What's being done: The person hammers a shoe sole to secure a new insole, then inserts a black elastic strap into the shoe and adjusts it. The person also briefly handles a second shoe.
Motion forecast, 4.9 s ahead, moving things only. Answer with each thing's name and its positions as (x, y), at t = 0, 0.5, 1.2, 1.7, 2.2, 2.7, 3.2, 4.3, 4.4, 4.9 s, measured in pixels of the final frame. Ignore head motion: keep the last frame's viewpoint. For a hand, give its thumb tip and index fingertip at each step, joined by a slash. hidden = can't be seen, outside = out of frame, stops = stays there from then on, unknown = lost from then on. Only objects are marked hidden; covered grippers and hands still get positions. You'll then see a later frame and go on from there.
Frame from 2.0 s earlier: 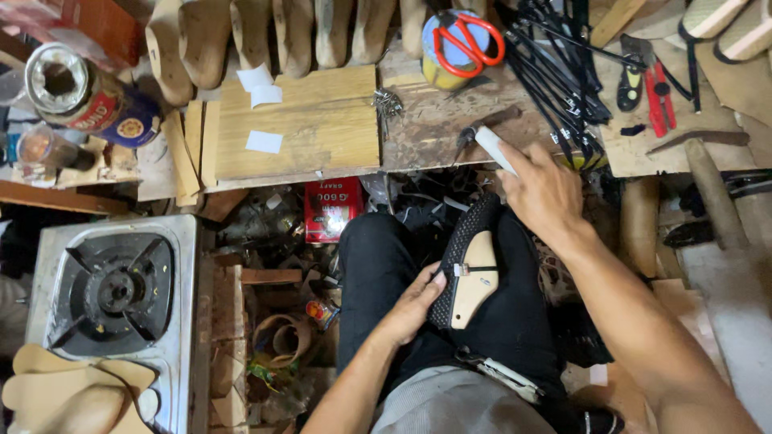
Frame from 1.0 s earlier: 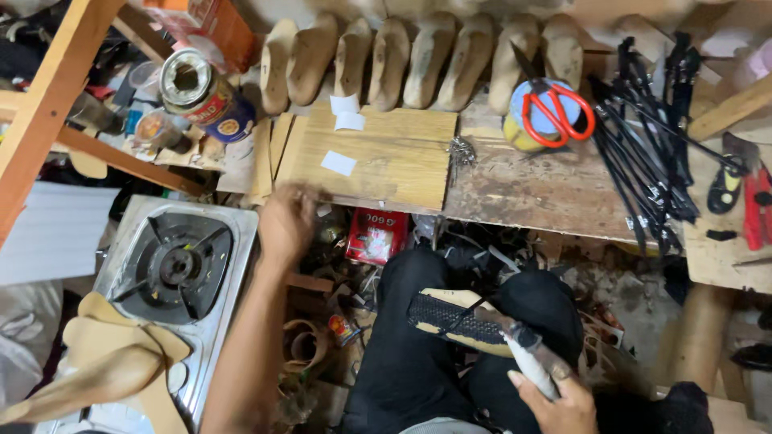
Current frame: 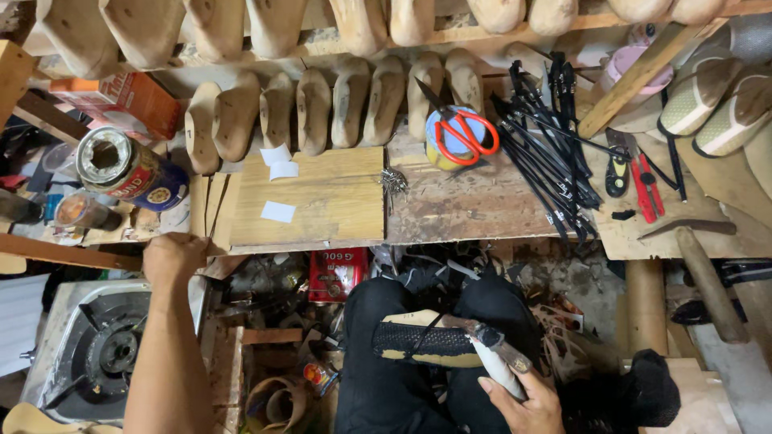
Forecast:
hammer with white handle: (495, 364) (493, 354) (521, 336) (506, 324) (510, 328) (529, 332) (546, 316) (487, 288) (485, 288) (472, 344)
black woven shoe on wooden last: (428, 340) (428, 340) (428, 340) (428, 340) (428, 340) (428, 340) (451, 341) (432, 321) (433, 320) (441, 315)
tan cardboard strip: (198, 207) (197, 208) (291, 232) (368, 245) (439, 346) (453, 351) (468, 332) (428, 322) (428, 322) (423, 318)
tan cardboard strip: hidden hidden hidden (369, 305) (382, 297) (285, 260) (175, 219) stops
left hand: (214, 227)/(203, 233) (217, 230)/(201, 238) (250, 258)/(243, 247) (331, 269)/(334, 262) (385, 306)/(381, 280) (232, 230)/(192, 190) (405, 364)/(409, 315) (407, 328)/(402, 301) (405, 324)/(404, 302) (409, 317)/(407, 299)
right hand: (485, 381)/(500, 348) (486, 375)/(502, 349) (493, 355)/(503, 346) (480, 347)/(494, 323) (485, 356)/(498, 334) (501, 356)/(515, 335) (515, 336)/(531, 316) (470, 310)/(475, 297) (468, 308)/(472, 296) (480, 370)/(486, 343)

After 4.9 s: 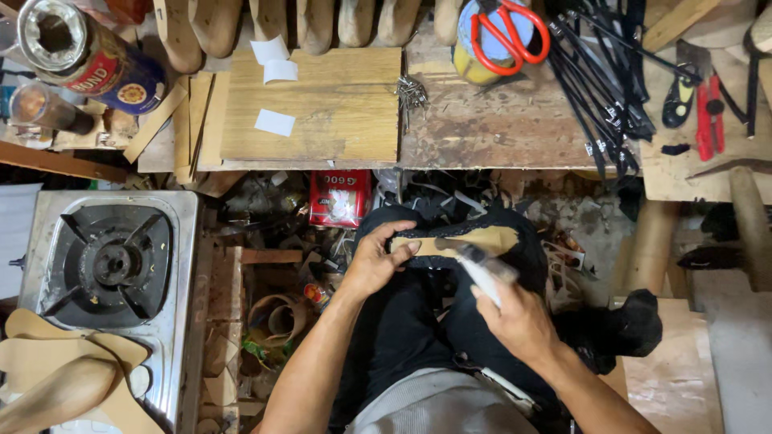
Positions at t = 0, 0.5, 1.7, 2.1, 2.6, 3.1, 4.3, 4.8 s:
hammer with white handle: (482, 275) (554, 289) (448, 283) (581, 327) (537, 161) (546, 152) stops
black woven shoe on wooden last: (451, 245) (451, 247) (459, 249) (455, 249) (459, 253) (475, 241) (434, 68) hidden
left hand: (417, 245)/(416, 225) (418, 246)/(417, 227) (381, 221)/(415, 226) (417, 243)/(413, 226) (423, 235)/(421, 218) (487, 245)/(485, 234) (437, 228)/(368, 138) unknown
right hand: (488, 301)/(497, 275) (531, 304)/(546, 280) (447, 302)/(452, 292) (528, 312)/(532, 308) (542, 192)/(559, 153) (510, 277)/(554, 221) (477, 253)/(516, 207) (471, 247)/(474, 226)

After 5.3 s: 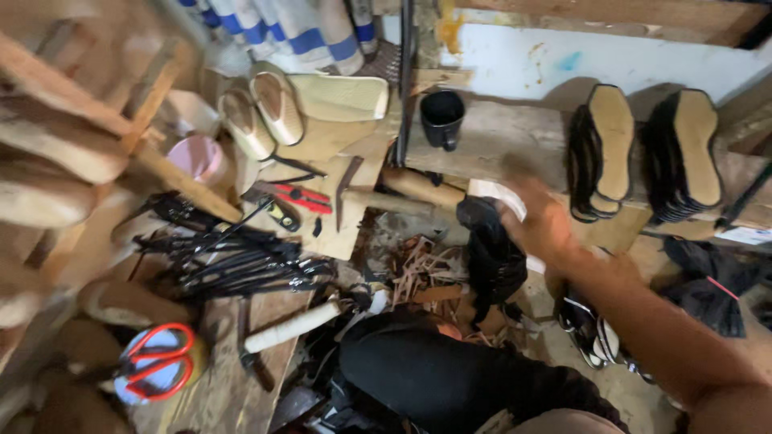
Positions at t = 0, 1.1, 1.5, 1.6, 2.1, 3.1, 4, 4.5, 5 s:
stack of black-edged tan insoles: (603, 151) (574, 142) (533, 130) (535, 138) (383, 321) outside outside stops
left hand: (241, 389)/(193, 384) (398, 372)/(379, 368) (401, 373)/(385, 371) (396, 373)/(380, 370) (410, 394)/(356, 363) outside outside outside outside
right hand: (495, 200)/(496, 175) (553, 145)/(592, 107) (519, 164)/(550, 96) (522, 159)/(556, 105) (413, 345)/(397, 284) (375, 417)/(365, 399) (377, 412)/(367, 400) (374, 424)/(363, 416) outside/(367, 429)

